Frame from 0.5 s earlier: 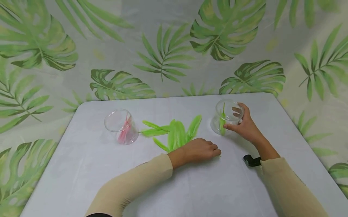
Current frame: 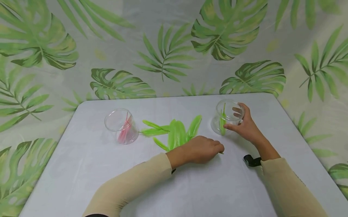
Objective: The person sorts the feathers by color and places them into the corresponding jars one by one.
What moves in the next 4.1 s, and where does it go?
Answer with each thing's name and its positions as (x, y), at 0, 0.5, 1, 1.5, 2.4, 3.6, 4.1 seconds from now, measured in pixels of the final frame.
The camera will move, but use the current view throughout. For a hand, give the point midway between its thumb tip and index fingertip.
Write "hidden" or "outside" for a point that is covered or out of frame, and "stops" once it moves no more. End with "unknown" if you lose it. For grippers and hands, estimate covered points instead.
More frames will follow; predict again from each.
narrow green feather: hidden hidden (203, 130) (199, 121) (203, 98) (224, 107) (227, 111)
left hand: (220, 151) (214, 139) (207, 126) (199, 113) (194, 93) (217, 103) (220, 105)

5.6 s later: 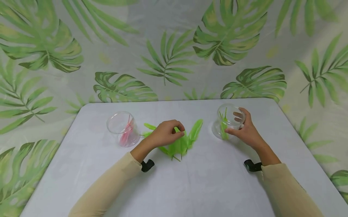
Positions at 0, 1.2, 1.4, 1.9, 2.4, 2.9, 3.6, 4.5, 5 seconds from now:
broad green feather: hidden (175, 133) (174, 133) (175, 126) (178, 121) (178, 118) (184, 104) (210, 102) (220, 109)
left hand: (186, 133) (176, 156) (176, 154) (178, 142) (179, 126) (177, 116) (183, 99) (201, 96) (213, 100)

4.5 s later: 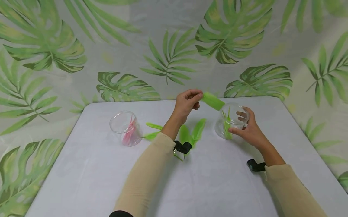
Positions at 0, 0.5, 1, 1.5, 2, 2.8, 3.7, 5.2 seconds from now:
broad green feather: (213, 101) (223, 108) (227, 116) (225, 116) (224, 115) (228, 117) stops
broad green feather: (184, 133) (184, 133) (184, 133) (184, 133) (184, 133) (184, 133) (184, 133) (163, 139)
left hand: (204, 95) (216, 99) (223, 106) (224, 104) (219, 107) (217, 109) (184, 148) (189, 154)

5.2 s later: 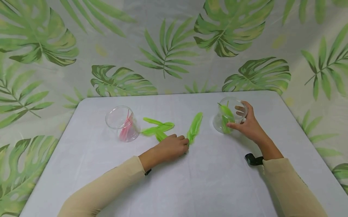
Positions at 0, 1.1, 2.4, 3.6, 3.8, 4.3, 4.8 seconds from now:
broad green feather: (162, 137) (177, 125) (197, 92) (226, 110) (227, 112) (227, 115) (227, 116)
left hand: (187, 149) (183, 115) (190, 79) (222, 101) (224, 104) (225, 104) (210, 104)

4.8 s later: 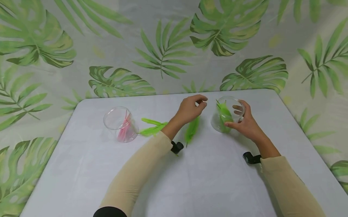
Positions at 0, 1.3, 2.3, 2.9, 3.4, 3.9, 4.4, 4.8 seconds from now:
narrow green feather: hidden (157, 136) (149, 147) hidden hidden (186, 116) (197, 107) (210, 101)
left hand: (208, 103) (177, 153) (178, 152) (178, 127) (184, 111) (190, 102) (192, 90) (202, 88)

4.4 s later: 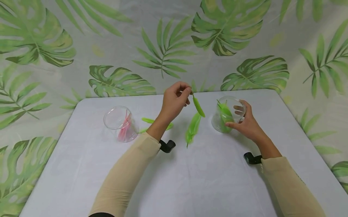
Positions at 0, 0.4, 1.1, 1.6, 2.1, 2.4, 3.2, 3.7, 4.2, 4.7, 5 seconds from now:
narrow green feather: (198, 107) (211, 101) (223, 100) (224, 108) (224, 112) (225, 114) stops
fluffy green feather: (193, 128) (193, 128) (193, 128) (193, 128) (193, 128) (193, 128) (193, 128) (193, 128) (195, 125) (186, 121) (178, 120)
left hand: (193, 90) (203, 88) (216, 87) (218, 95) (220, 100) (222, 102) (202, 113) (190, 132) (191, 138) (190, 143) (191, 139)

